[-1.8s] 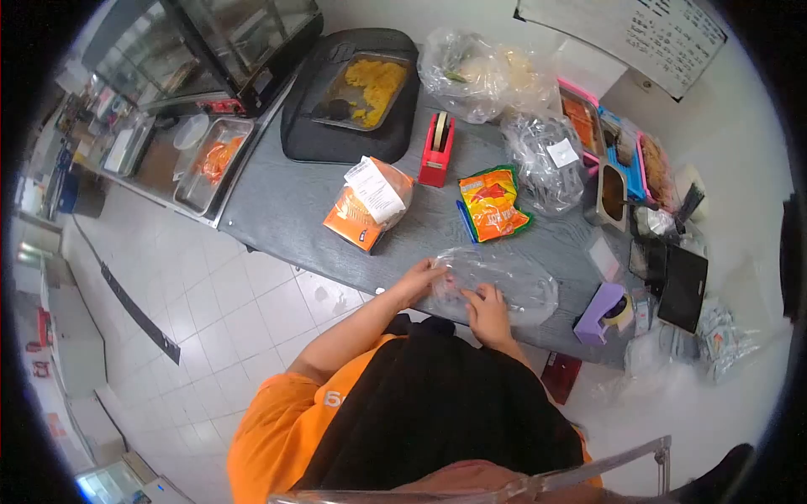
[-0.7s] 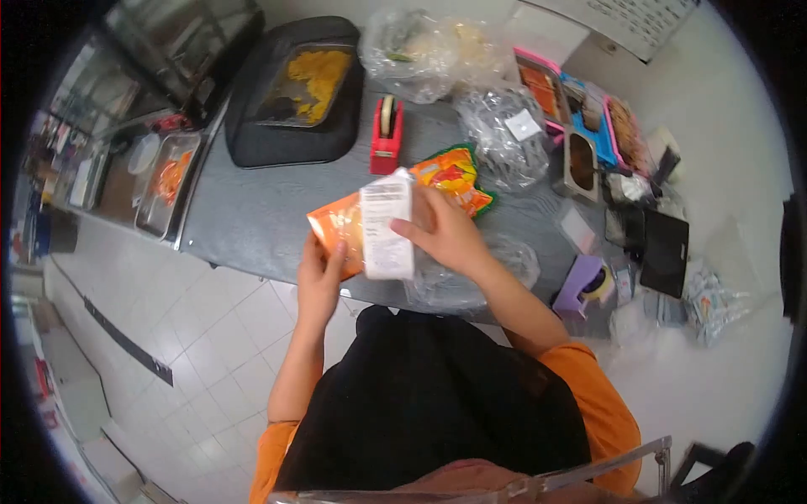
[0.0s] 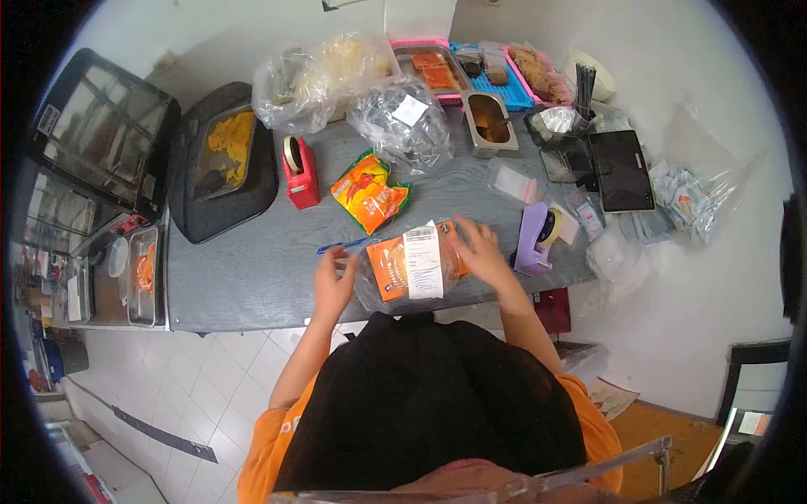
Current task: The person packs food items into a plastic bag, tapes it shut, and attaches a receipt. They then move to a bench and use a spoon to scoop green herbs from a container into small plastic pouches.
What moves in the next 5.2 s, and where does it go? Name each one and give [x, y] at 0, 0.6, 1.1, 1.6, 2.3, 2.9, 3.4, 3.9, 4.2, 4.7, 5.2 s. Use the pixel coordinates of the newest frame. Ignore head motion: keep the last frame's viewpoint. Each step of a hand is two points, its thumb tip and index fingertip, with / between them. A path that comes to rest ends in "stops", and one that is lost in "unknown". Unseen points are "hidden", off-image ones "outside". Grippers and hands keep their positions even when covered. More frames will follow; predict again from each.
orange food box with white label: [414, 262] [418, 261] [418, 261] [418, 261] [418, 261] [418, 261] [424, 275] [430, 273] [444, 246] [473, 262] [450, 235]
clear plastic carrier bag: [406, 272] [419, 263] [421, 255] [419, 254] [422, 257] [422, 273] [444, 304] [449, 284] [452, 261] [494, 254] [481, 221]
left hand: [359, 259]/[347, 251] [364, 296]/[359, 302] [359, 308]/[363, 316] [359, 312]/[367, 318] [380, 335]/[379, 335] [380, 337]/[366, 340] [377, 276]/[386, 270] [442, 277]/[433, 215] [437, 238]/[434, 225] [450, 193]/[447, 189] [450, 230]/[453, 216]
right hand: [449, 242]/[461, 220] [476, 252]/[478, 252] [565, 110]/[563, 105] [558, 104]/[558, 105] [558, 137]/[556, 130] [450, 314]/[462, 308] [521, 206]/[511, 212] [420, 232]/[420, 210] [452, 314]/[446, 296] [509, 246]/[489, 240] [561, 207]/[544, 214]

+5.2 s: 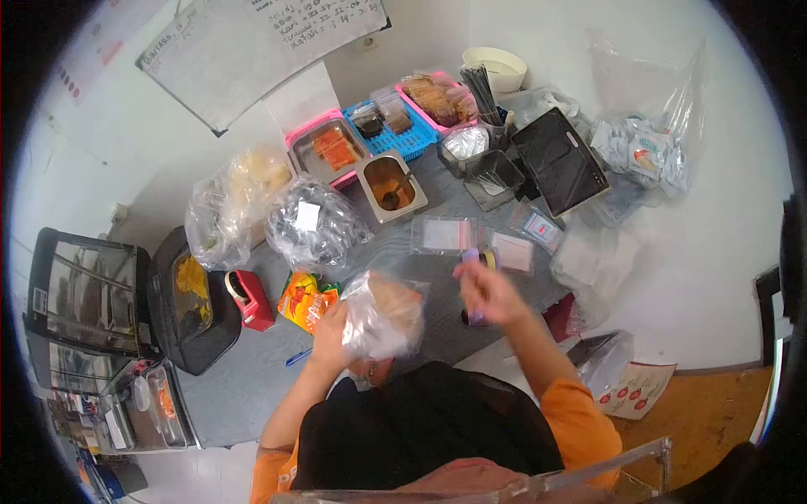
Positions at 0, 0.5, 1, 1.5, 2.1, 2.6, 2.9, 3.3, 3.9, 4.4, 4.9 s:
orange food box with white label: [385, 321] [382, 322] [381, 325] [386, 318] [386, 327] [381, 357] [374, 348] stops
clear plastic carrier bag: [382, 318] [375, 312] [369, 323] [369, 317] [371, 328] [370, 350] [363, 346] [361, 347] [361, 348] [368, 346] [370, 345]
thin white cable tie: hidden hidden hidden hidden [429, 188] [394, 314] [357, 339] [369, 324] [368, 328] hidden hidden
left hand: [363, 331]/[361, 318] [365, 325]/[361, 312] [358, 331]/[357, 321] [365, 332]/[346, 301] [377, 342]/[356, 309] [374, 342]/[375, 313] [364, 323]/[366, 312] [354, 328]/[356, 314] [360, 339]/[365, 329] [352, 327]/[356, 325] [357, 331]/[359, 325]
right hand: [475, 258]/[458, 275] [473, 180]/[470, 180] [484, 166]/[487, 162] [473, 177]/[472, 179] [443, 181]/[441, 174] [389, 326]/[389, 315] [372, 353]/[368, 337] [376, 335]/[376, 316] [378, 329]/[376, 326] [473, 321]/[472, 319] [498, 320]/[497, 321]

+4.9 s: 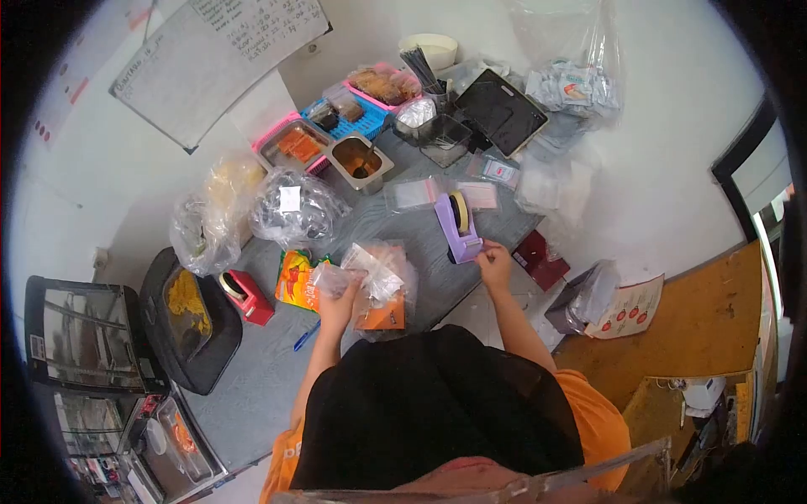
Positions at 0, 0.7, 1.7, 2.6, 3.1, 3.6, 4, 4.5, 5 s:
orange food box with white label: [380, 292] [380, 294] [602, 427] hidden hidden [619, 458] stops
clear plastic carrier bag: [373, 285] [374, 286] [609, 422] [624, 450] stops
long white paper receipt: hidden hidden hidden [669, 481] [658, 492] [632, 474] [629, 469] [635, 478] [633, 476]
strip of clear tape: [480, 251] [489, 248] hidden hidden hidden hidden hidden [619, 484] [614, 480]
left hand: [358, 280]/[358, 275] [355, 283]/[352, 275] [630, 416]/[632, 412] [670, 479]/[677, 466] [648, 497]/[659, 484] [617, 491]/[615, 484] [615, 488]/[610, 486] [608, 484]/[603, 484] [608, 483]/[603, 484]
right hand: [481, 249]/[481, 252] [476, 258]/[493, 240] [682, 477]/[690, 489] [658, 497]/[686, 488] [676, 484]/[694, 463] [655, 436]/[671, 422] [651, 426]/[664, 412] [620, 488]/[624, 480] [604, 487]/[628, 470]

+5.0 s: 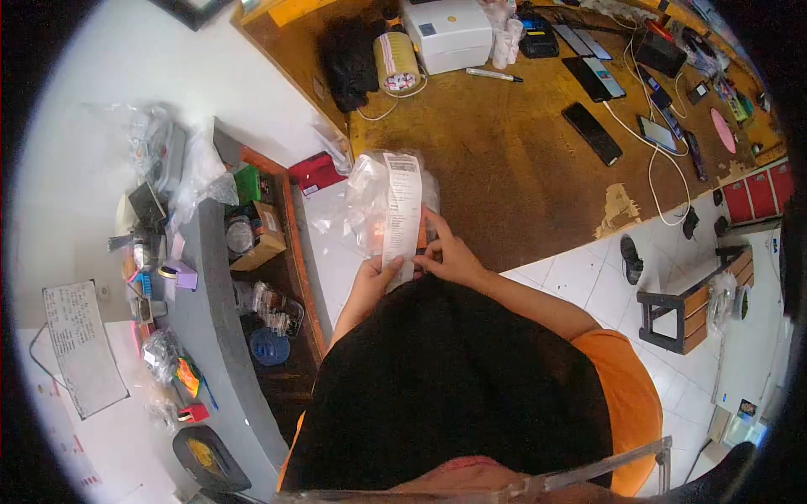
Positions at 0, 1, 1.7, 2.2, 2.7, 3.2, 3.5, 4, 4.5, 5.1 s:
left hand: [399, 257]/[410, 261] [382, 271]/[384, 276] [362, 377]/[367, 373] [455, 407]/[457, 398] [559, 428]/[558, 423] [631, 412]/[628, 406] [666, 405]/[663, 399] [683, 409]/[679, 407] [726, 382]/[723, 380] [743, 360]/[740, 357]
right hand: [418, 261]/[427, 210] [444, 259]/[461, 212] [493, 386]/[496, 378] [538, 420]/[541, 413] [573, 433]/[574, 427] [616, 464]/[617, 462] [625, 467]/[625, 467] [663, 465]/[662, 465] [710, 423]/[709, 422] [745, 370]/[745, 368]

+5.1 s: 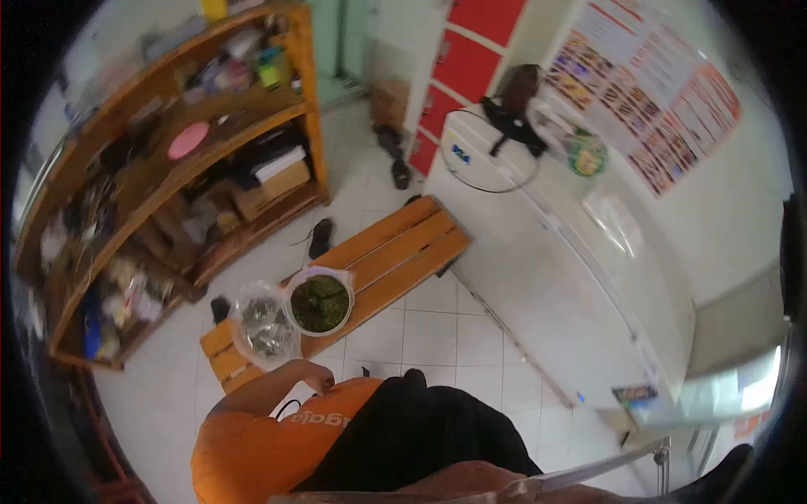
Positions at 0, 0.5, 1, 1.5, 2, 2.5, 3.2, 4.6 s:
left hand: [323, 401]/[328, 394] [360, 356]/[364, 355] [374, 366]/[374, 363] [332, 289]/[331, 289] [343, 277]/[341, 280] [348, 296]/[352, 307] [353, 293]/[354, 302] [361, 272]/[352, 271]
right hand: [476, 393]/[479, 387] [439, 284]/[438, 279] [373, 252]/[371, 249] [334, 257]/[332, 257] [322, 253]/[319, 255] [309, 281]/[306, 279] [322, 274]/[313, 284] [324, 272]/[319, 280]

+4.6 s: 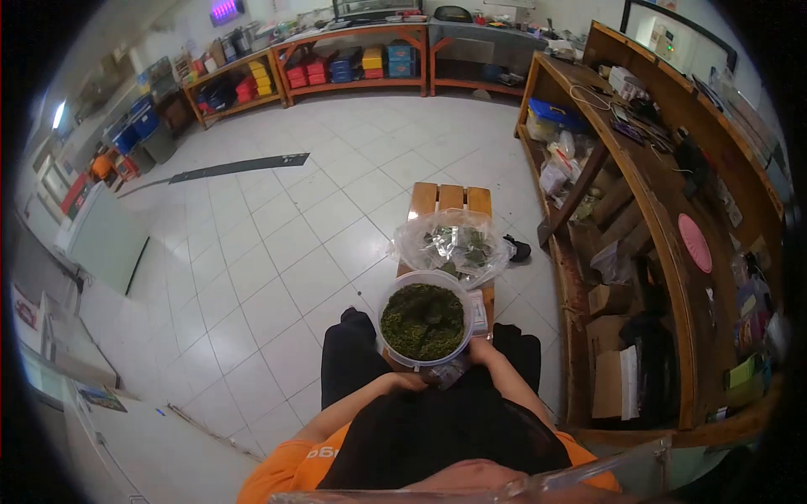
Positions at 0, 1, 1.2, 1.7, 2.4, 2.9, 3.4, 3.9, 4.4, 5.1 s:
stack of small clear pouches: hidden [475, 338] [492, 334] [458, 305] [430, 352] [423, 365] [387, 332] [411, 348] [402, 341] [362, 355]
single small clear pouch: hidden hidden hidden hidden hidden hidden [435, 310] [425, 321] [413, 324] [358, 331]
black plastic spoon: [422, 320] [422, 320] [422, 320] [422, 320] [422, 320] [422, 320] [422, 320] hidden hidden [426, 287]
left hand: [425, 392]/[439, 386] [419, 387]/[423, 383] [400, 385]/[404, 384] [419, 317]/[447, 328] [405, 314]/[435, 313] [421, 337]/[441, 336] [402, 322]/[399, 312] [418, 337]/[414, 338] [408, 336]/[412, 312] [372, 342]/[361, 316]
right hand: [466, 358]/[462, 347] [474, 343]/[481, 341] [503, 327]/[506, 323] [464, 329]/[466, 321] [448, 346]/[447, 340] [437, 346]/[433, 333] [452, 316]/[454, 313] [431, 334]/[434, 332] [421, 331]/[417, 311] [424, 294]/[422, 281]

